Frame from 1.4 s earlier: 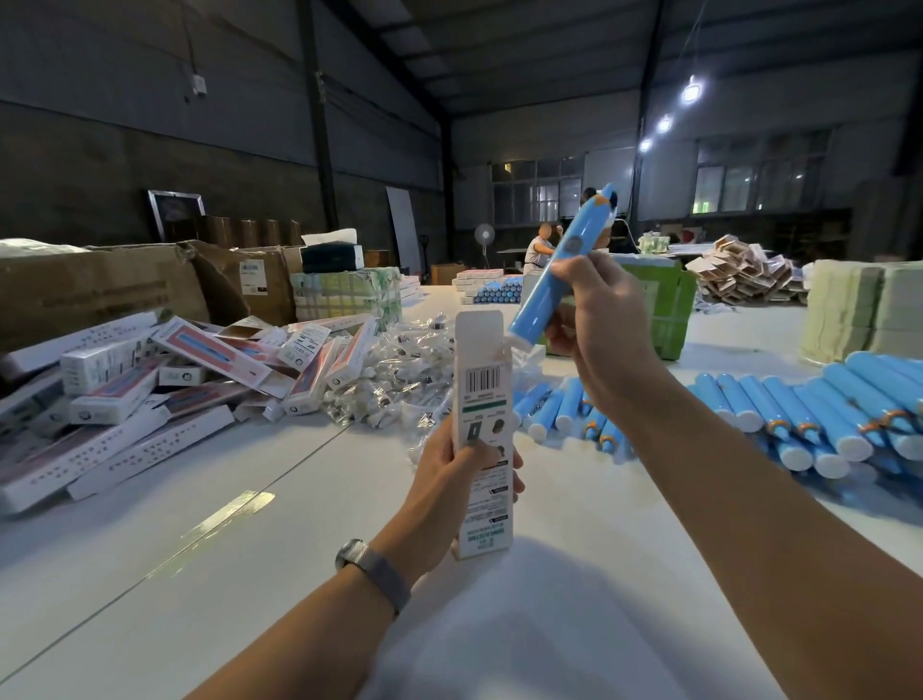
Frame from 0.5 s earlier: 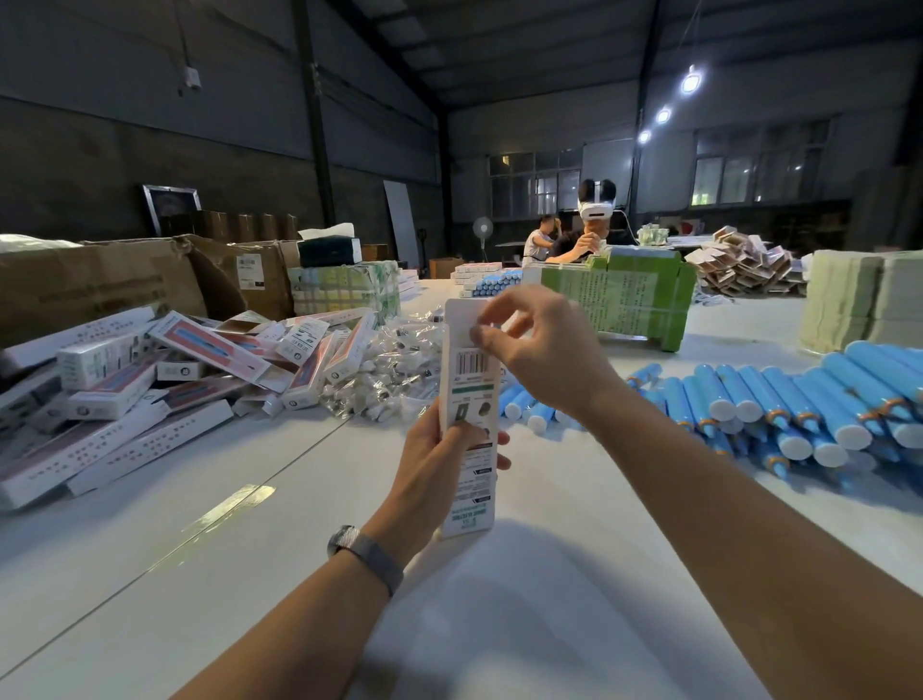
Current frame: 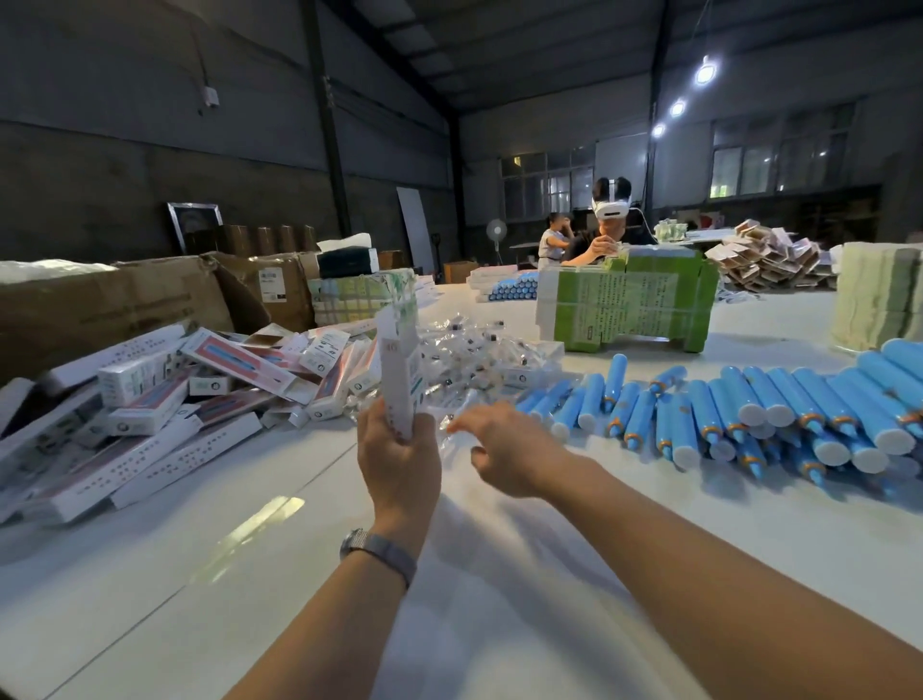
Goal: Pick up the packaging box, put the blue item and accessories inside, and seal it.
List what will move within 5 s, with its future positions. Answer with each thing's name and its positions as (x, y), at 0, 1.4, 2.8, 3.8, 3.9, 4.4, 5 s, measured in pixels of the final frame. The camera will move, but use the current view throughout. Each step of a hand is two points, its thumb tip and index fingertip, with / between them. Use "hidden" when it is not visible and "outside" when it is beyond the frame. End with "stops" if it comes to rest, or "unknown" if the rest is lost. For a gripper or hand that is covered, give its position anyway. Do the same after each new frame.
white and pink toothbrush box: (398, 378) (522, 443) (525, 467) (522, 473) (523, 472) (526, 475) (529, 481)
left hand: (424, 413)/(408, 395) (549, 427)/(509, 412) (545, 422)/(505, 376) (479, 391)/(497, 382) (488, 387)/(497, 380) (500, 394)/(480, 371) (499, 393)/(501, 380)
right hand: (474, 446)/(444, 422) (540, 287)/(572, 253) (522, 383)/(512, 361) (527, 378)/(536, 381) (531, 379)/(534, 379) (529, 378)/(522, 372) (523, 382)/(527, 384)

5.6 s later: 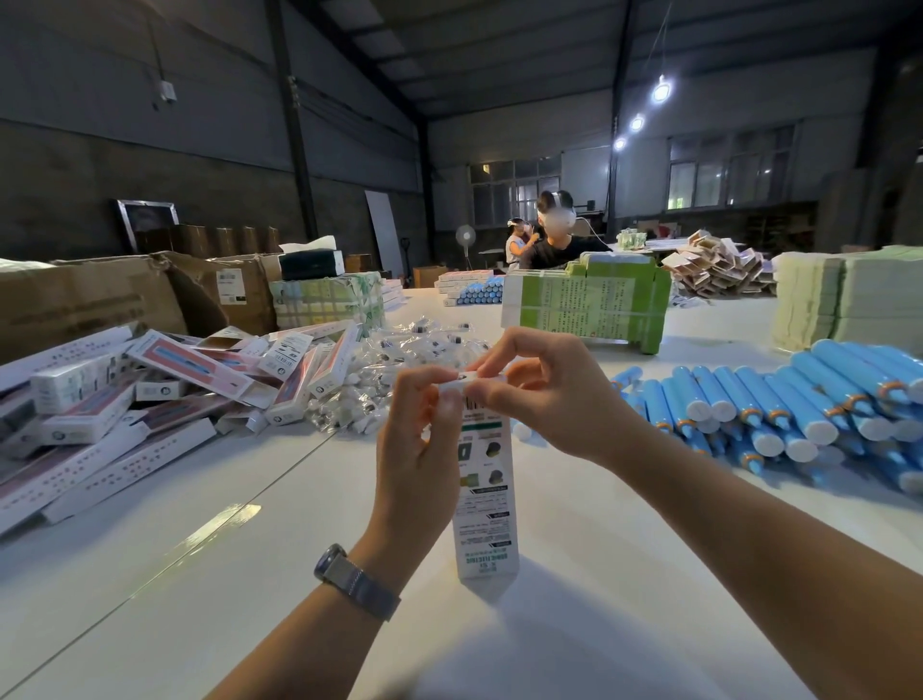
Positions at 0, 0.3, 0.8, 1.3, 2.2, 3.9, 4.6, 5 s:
white and pink toothbrush box: (62, 476) (62, 476) (62, 476) (62, 476) (62, 476) (62, 476) (62, 476) (53, 493)
left hand: (454, 385)/(456, 386) (453, 390)/(461, 376) (458, 398)/(462, 357) (456, 394)/(462, 379) (463, 403)/(468, 365) unknown
right hand: (467, 384)/(481, 382) (468, 377)/(472, 378) (470, 363)/(486, 376) (475, 376)/(485, 380) (476, 371)/(482, 364) unknown

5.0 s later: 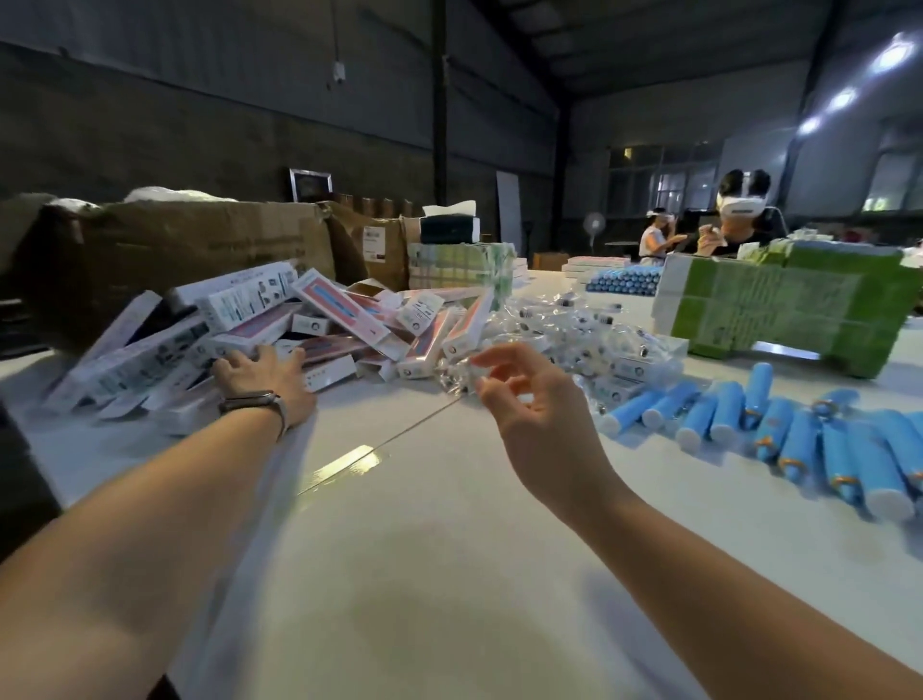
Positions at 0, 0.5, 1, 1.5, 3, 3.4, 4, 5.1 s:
white and pink toothbrush box: (296, 385) (334, 415) (413, 453) (688, 345) outside outside outside (546, 352)
blue electric toothbrush handle: hidden hidden hidden hidden (833, 393) (884, 195) (795, 246) hidden
white and pink toothbrush box: (224, 400) (293, 424) (355, 425) (333, 417) stops
left hand: (305, 394)/(293, 364) (316, 389)/(317, 376) (439, 448)/(405, 432) (603, 309)/(573, 313) (721, 438)/(700, 420) (704, 426)/(702, 415) (720, 432)/(690, 414) (512, 349)/(485, 342)
right hand: (477, 375)/(466, 361) (523, 340)/(514, 323) (540, 336)/(527, 323) (639, 384)/(604, 307) (816, 426)/(845, 387) (888, 176)/(903, 160) (763, 281)/(851, 132) (619, 379)/(603, 359)

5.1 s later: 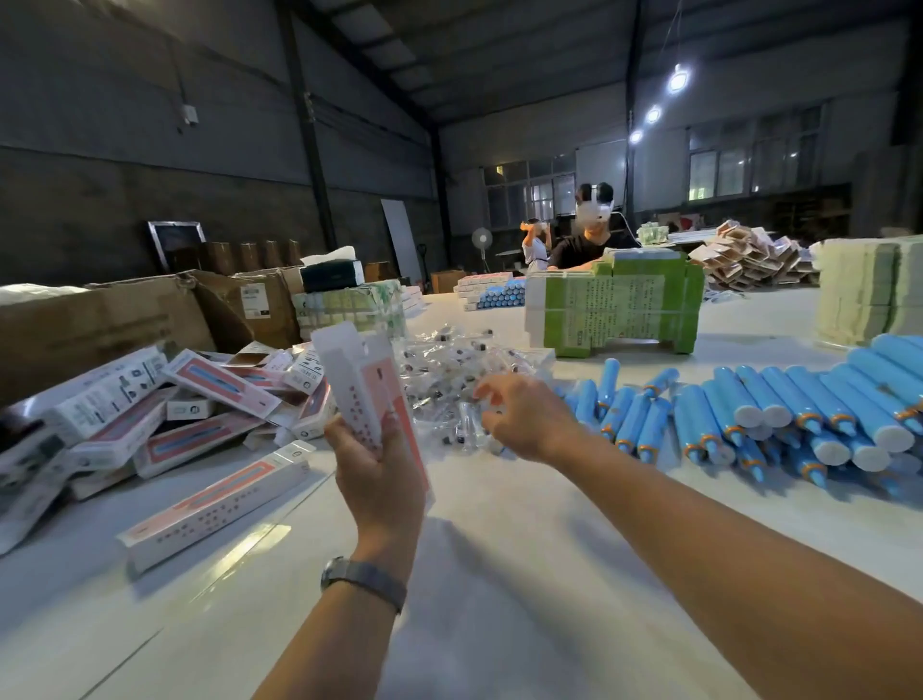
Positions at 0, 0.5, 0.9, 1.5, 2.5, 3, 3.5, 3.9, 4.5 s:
white and pink toothbrush box: (381, 426) (397, 411) (484, 437) (553, 478) (517, 468) (533, 471) (537, 476) (542, 479) (547, 480)
brush head in clear wrapper: hidden hidden (527, 305) (585, 281) hidden hidden hidden hidden hidden
left hand: (384, 405)/(359, 403) (408, 401)/(385, 397) (486, 413)/(473, 403) (555, 462)/(540, 439) (511, 413)/(502, 410) (516, 417)/(472, 352) (520, 414)/(512, 379) (520, 415)/(516, 377) (525, 419)/(524, 385)
right hand: (486, 408)/(473, 391) (466, 420)/(466, 422) (523, 309)/(536, 256) (584, 271)/(618, 234) (542, 387)/(533, 337) (533, 391)/(539, 335) (539, 390)/(524, 377) (542, 402)/(552, 369) (538, 387)/(551, 391)

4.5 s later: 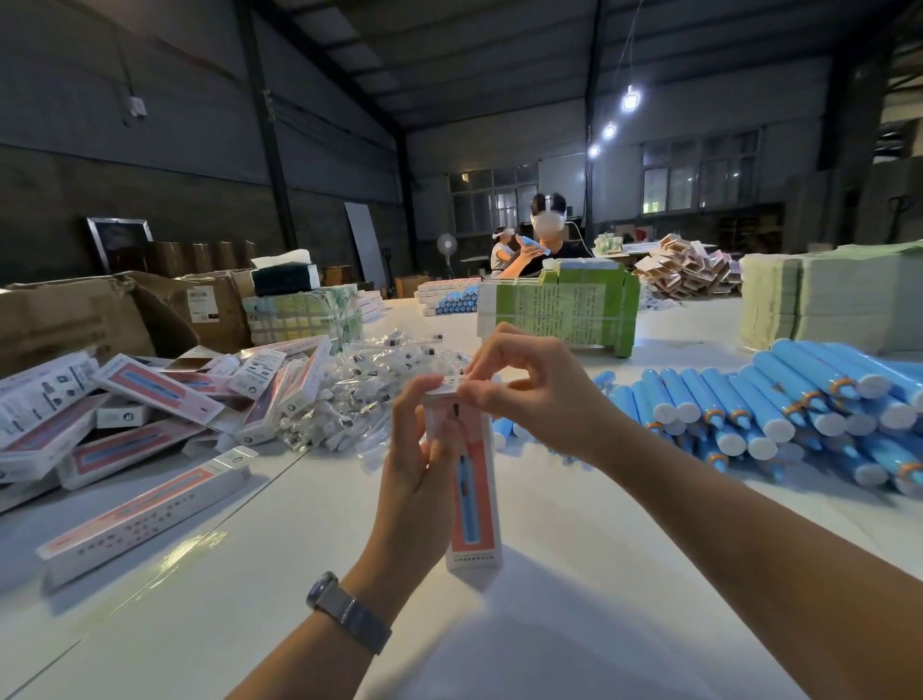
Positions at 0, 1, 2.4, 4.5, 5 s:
right hand: (459, 387)/(471, 391) (447, 400)/(452, 395) (479, 377)/(458, 383) unknown

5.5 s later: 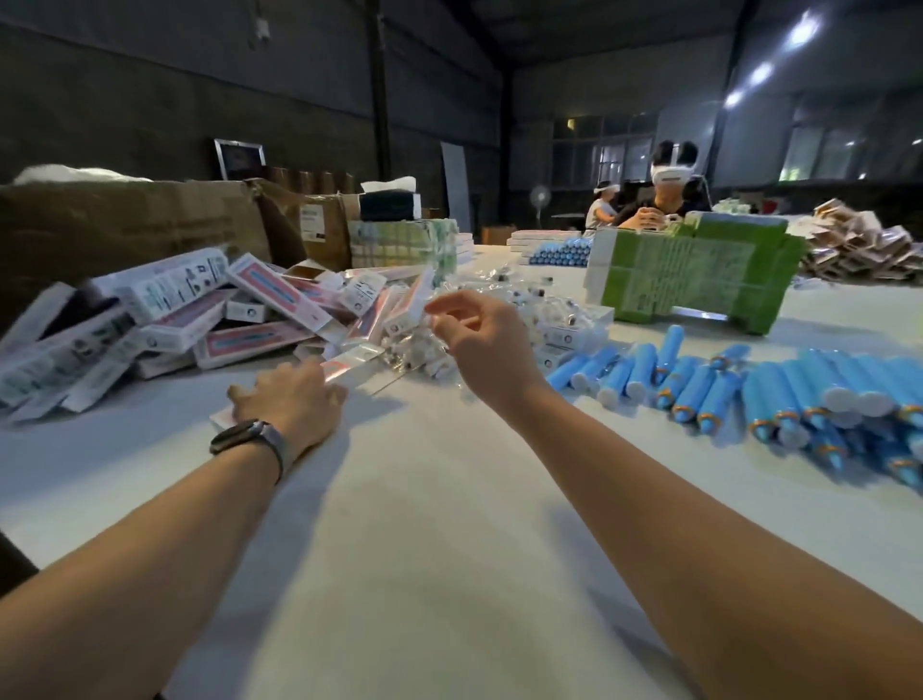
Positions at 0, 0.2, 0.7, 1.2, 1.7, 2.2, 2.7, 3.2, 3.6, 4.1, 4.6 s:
white and pink toothbrush box: (296, 390) (398, 306) (642, 380) (586, 369) (610, 378) (638, 378) (460, 327) (492, 319) (631, 377) (676, 396) (627, 388)
blue electric toothbrush handle: hidden hidden (692, 396) (731, 316) (729, 191) (600, 307) hidden hidden hidden hidden hidden
brush head in clear wrapper: hidden hidden hidden hidden hidden hidden hidden hidden (690, 170) (614, 231) hidden
left hand: (333, 381)/(311, 375) (417, 282)/(409, 291) (629, 368)/(612, 339) (564, 365)/(550, 329) (572, 371)/(571, 335) (603, 366)/(590, 342) (473, 325)/(440, 311) (499, 333)/(474, 328) (600, 359)/(591, 336) (625, 376)/(609, 351) (596, 354)/(584, 341)
right hand: (436, 317)/(422, 308) (500, 279)/(488, 266) (685, 423)/(674, 415) (722, 322)/(700, 299) (829, 85)/(852, 54) (592, 270)/(615, 248) (540, 363)/(532, 346) (541, 358)/(526, 340) (663, 212)/(737, 105) (608, 277)/(622, 205) (593, 315)/(574, 317)

